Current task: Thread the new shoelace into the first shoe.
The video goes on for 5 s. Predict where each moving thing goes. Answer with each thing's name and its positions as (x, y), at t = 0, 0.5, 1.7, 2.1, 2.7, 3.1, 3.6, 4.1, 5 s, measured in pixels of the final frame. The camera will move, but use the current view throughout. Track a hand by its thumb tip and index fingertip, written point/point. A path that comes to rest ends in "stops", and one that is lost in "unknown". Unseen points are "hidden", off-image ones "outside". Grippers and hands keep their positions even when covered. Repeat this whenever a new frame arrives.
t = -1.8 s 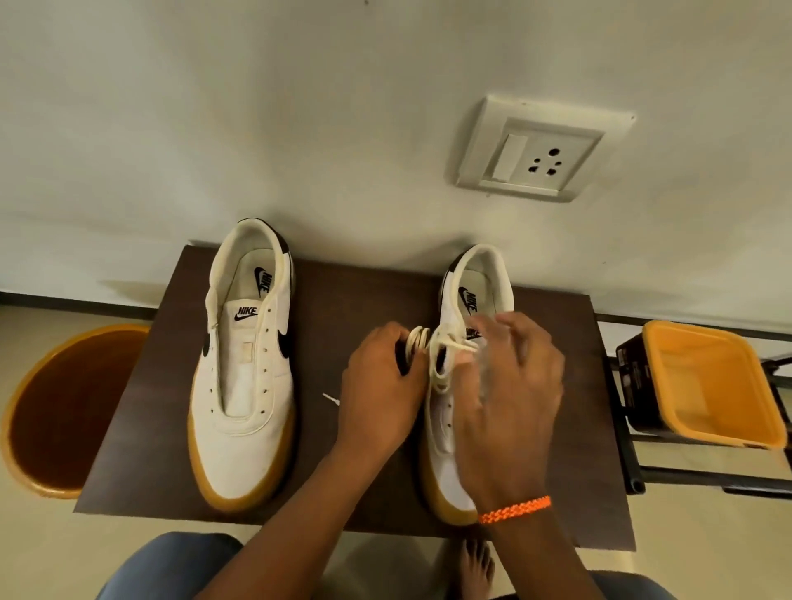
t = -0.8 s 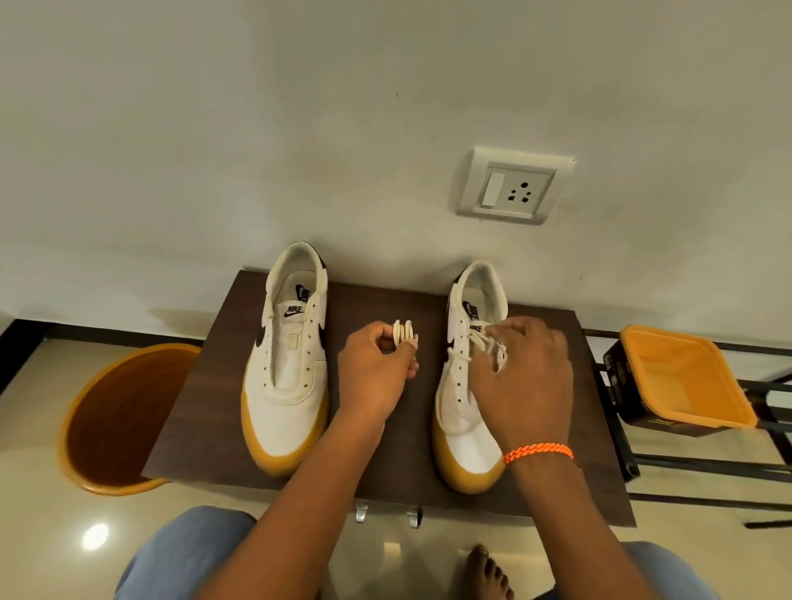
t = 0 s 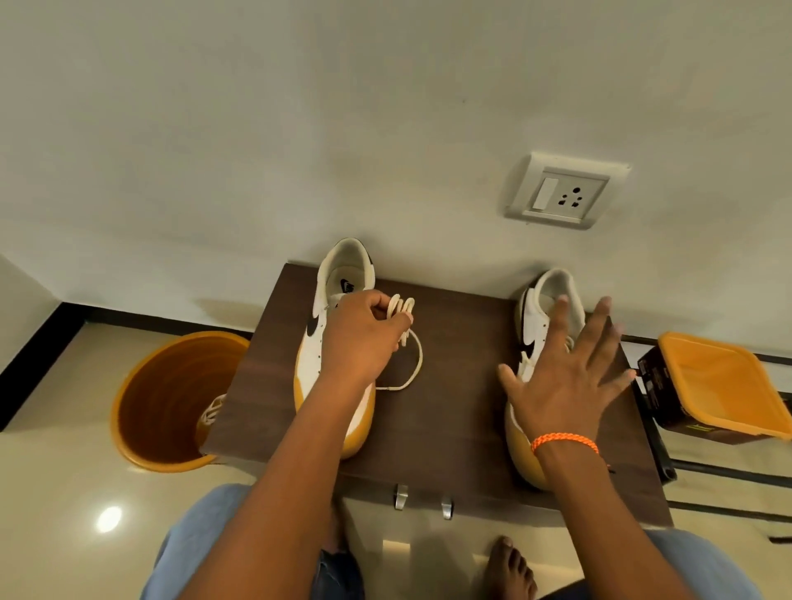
white sneaker with empty eyelets: (322, 346) (353, 350) (382, 357) (379, 359) (381, 358) (384, 358) (384, 357) (390, 359) (390, 354)
new white shoelace: (402, 317) (402, 359) (450, 352) (453, 360) (449, 358) (448, 356) (449, 361) (438, 363) (427, 348)
left hand: (407, 311)/(406, 312) (360, 287)/(362, 290) (375, 365)/(353, 353) (361, 399)/(354, 390) (366, 405)/(359, 397) (365, 406)/(357, 394) (368, 393)/(358, 386) (368, 380)/(367, 384) (377, 365)/(381, 374)
right hand: (503, 368)/(566, 303) (419, 399)/(395, 384) (383, 368)/(380, 365) (395, 373)/(380, 383) (393, 375)/(382, 385) (390, 385)/(383, 395) (391, 366)/(383, 383) (383, 416)/(397, 363) (385, 409)/(401, 348)

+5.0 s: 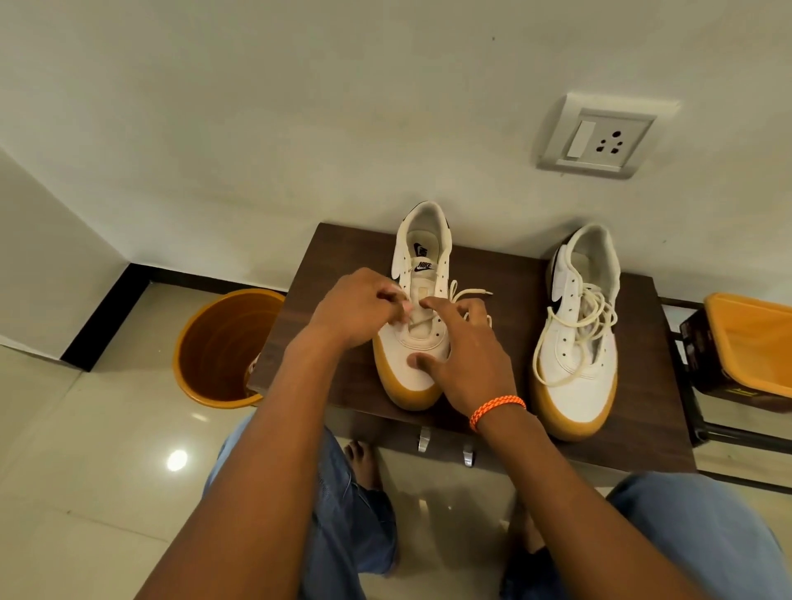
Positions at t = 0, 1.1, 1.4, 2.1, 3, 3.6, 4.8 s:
white sneaker with empty eyelets: (417, 307) (421, 303) (420, 301) (424, 300) (429, 296) (428, 304) (428, 304)
new white shoelace: (452, 298) (458, 289) (421, 313) (423, 319) (435, 325) (442, 314) (450, 267)
left hand: (403, 313)/(406, 322) (411, 326)/(392, 328) (400, 269)/(408, 283) (410, 323)/(401, 332) (416, 326)/(400, 319) (393, 318)/(391, 324) (410, 238)/(423, 267)
right hand: (410, 355)/(427, 299) (416, 353)/(432, 292) (418, 352)/(434, 289) (417, 349)/(431, 297) (491, 308)/(481, 268) (490, 307)/(483, 309) (492, 275)/(484, 271)

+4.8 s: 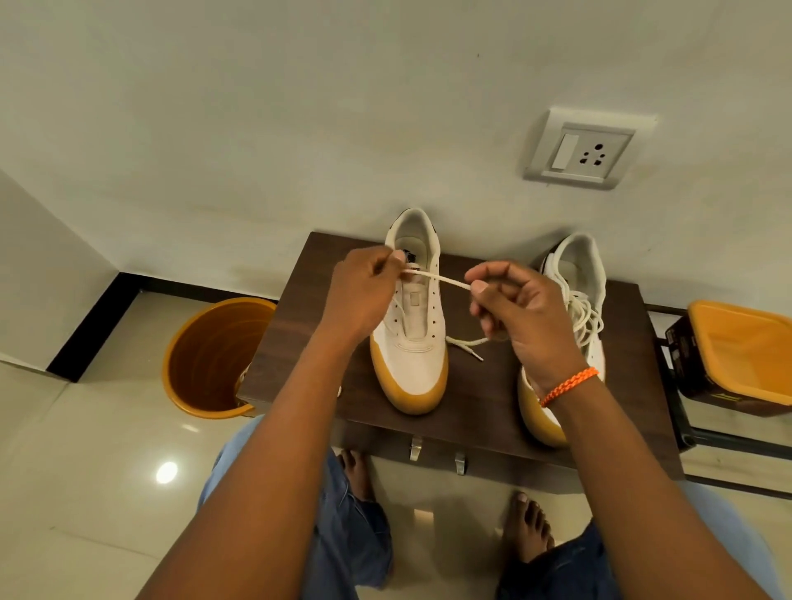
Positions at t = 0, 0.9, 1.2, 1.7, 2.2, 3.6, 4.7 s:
white sneaker with empty eyelets: (411, 314) (411, 314) (411, 314) (411, 314) (411, 314) (432, 311) (449, 309)
new white shoelace: (437, 277) (439, 286) (450, 294) (347, 313) (422, 326) (325, 343) (330, 338)
left hand: (398, 248)/(411, 277) (404, 250)/(426, 234) (441, 270)/(440, 288) (447, 295)/(456, 302) (441, 311)/(442, 306) (414, 314)/(409, 292) (433, 316)/(426, 319)
right hand: (477, 284)/(470, 280) (476, 279)/(464, 279) (471, 287)/(472, 295) (459, 298)/(455, 297) (456, 313)/(449, 310) (427, 349)/(444, 323) (428, 345)/(441, 313)

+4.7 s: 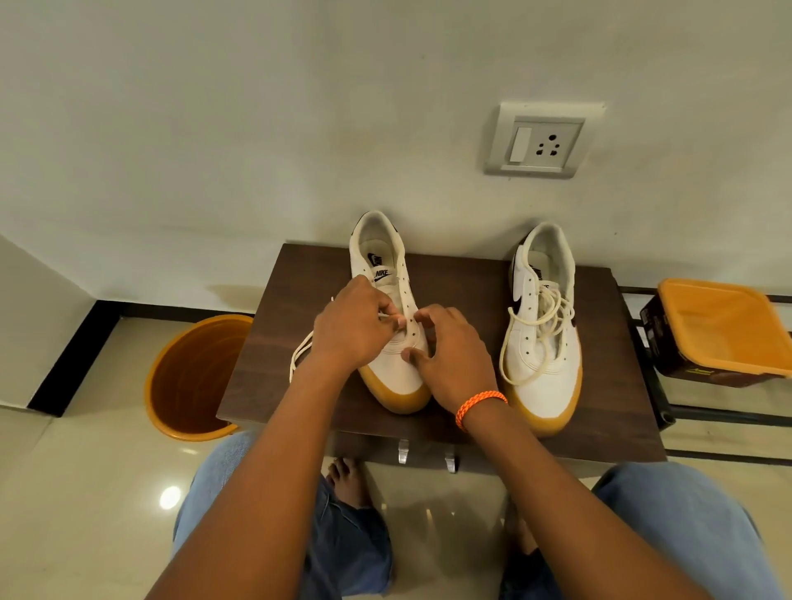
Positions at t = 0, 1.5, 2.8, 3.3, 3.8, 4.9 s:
white sneaker with empty eyelets: (398, 314) (388, 315) (383, 317) (374, 320) (375, 319) (361, 324)
new white shoelace: (303, 350) (314, 343) (311, 343) (307, 342) (308, 342) (411, 327)
left hand: (406, 319)/(399, 322) (403, 329)/(400, 325) (395, 330)/(372, 317) unknown
right hand: (403, 348)/(414, 314) (403, 351)/(415, 319) (403, 352)/(414, 320) (413, 336)/(414, 319) (417, 341)/(417, 320) (451, 290)/(447, 290)

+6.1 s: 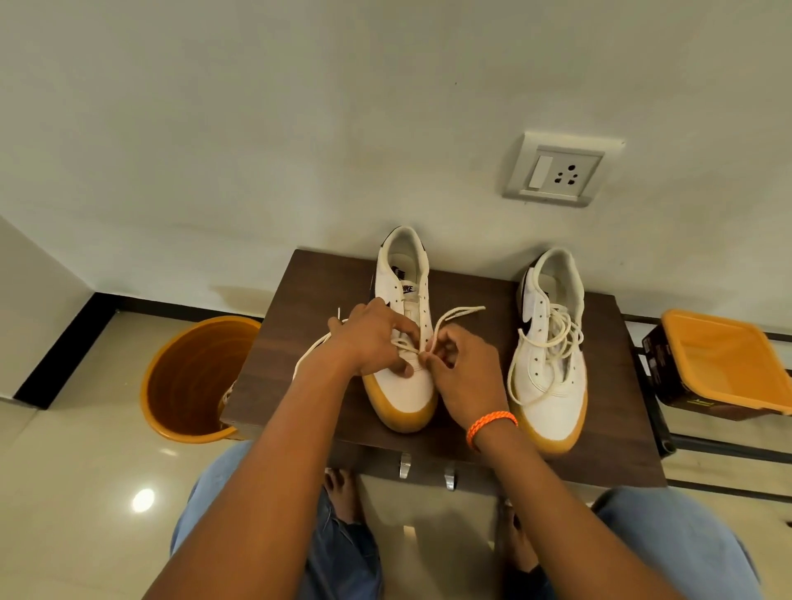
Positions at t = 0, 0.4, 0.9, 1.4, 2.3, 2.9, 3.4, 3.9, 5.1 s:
new white shoelace: (432, 343) (442, 331) (437, 331) (432, 327) (428, 349) (411, 346) (423, 296) (439, 261) outside
left hand: (417, 372)/(421, 342) (414, 371)/(419, 338) (413, 376)/(415, 338) (412, 377)/(415, 336) (406, 367)/(384, 330) (408, 323)/(411, 335) (419, 253)/(425, 259) (437, 151)/(446, 157) unknown
right hand: (418, 354)/(429, 354) (471, 293)/(472, 296) (430, 345)/(433, 348) (429, 340)/(429, 343) (453, 326)/(446, 312) (438, 307)/(435, 343) (445, 239)/(429, 269) (461, 146)/(441, 186) outside

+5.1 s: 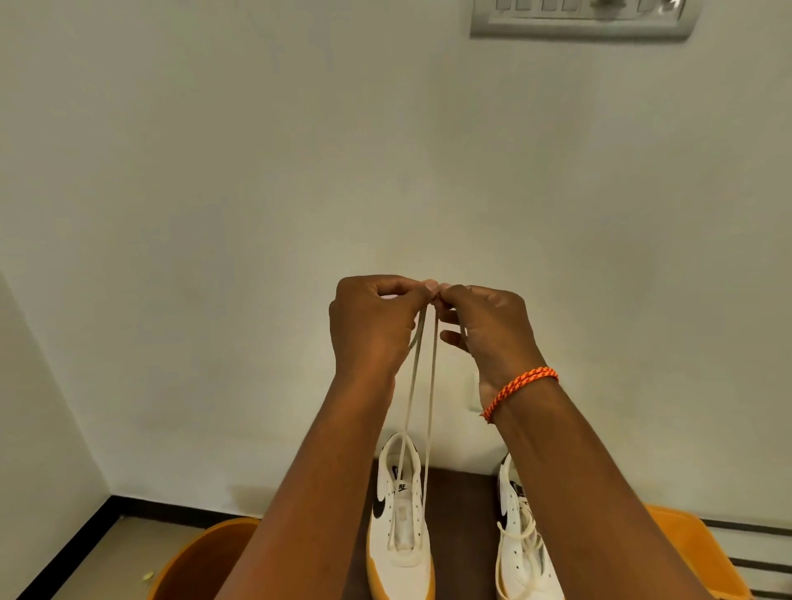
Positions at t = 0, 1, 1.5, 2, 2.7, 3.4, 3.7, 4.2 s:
new white shoelace: (424, 375) (414, 371) (415, 368) (437, 551) (403, 583) (441, 580) (440, 570) (436, 576)
left hand: (431, 276)/(431, 284) (408, 255)/(397, 245) (404, 250)/(383, 235) (366, 474)/(395, 473) (404, 534)/(380, 528) (397, 532)/(382, 529) (369, 508)/(376, 512) (405, 505)/(407, 512)
right hand: (445, 285)/(433, 302) (437, 267)/(461, 260) (444, 268)/(461, 259) (458, 473)/(441, 468) (413, 552)/(426, 552) (431, 543)/(437, 551) (444, 493)/(451, 508) (417, 512)/(413, 501)

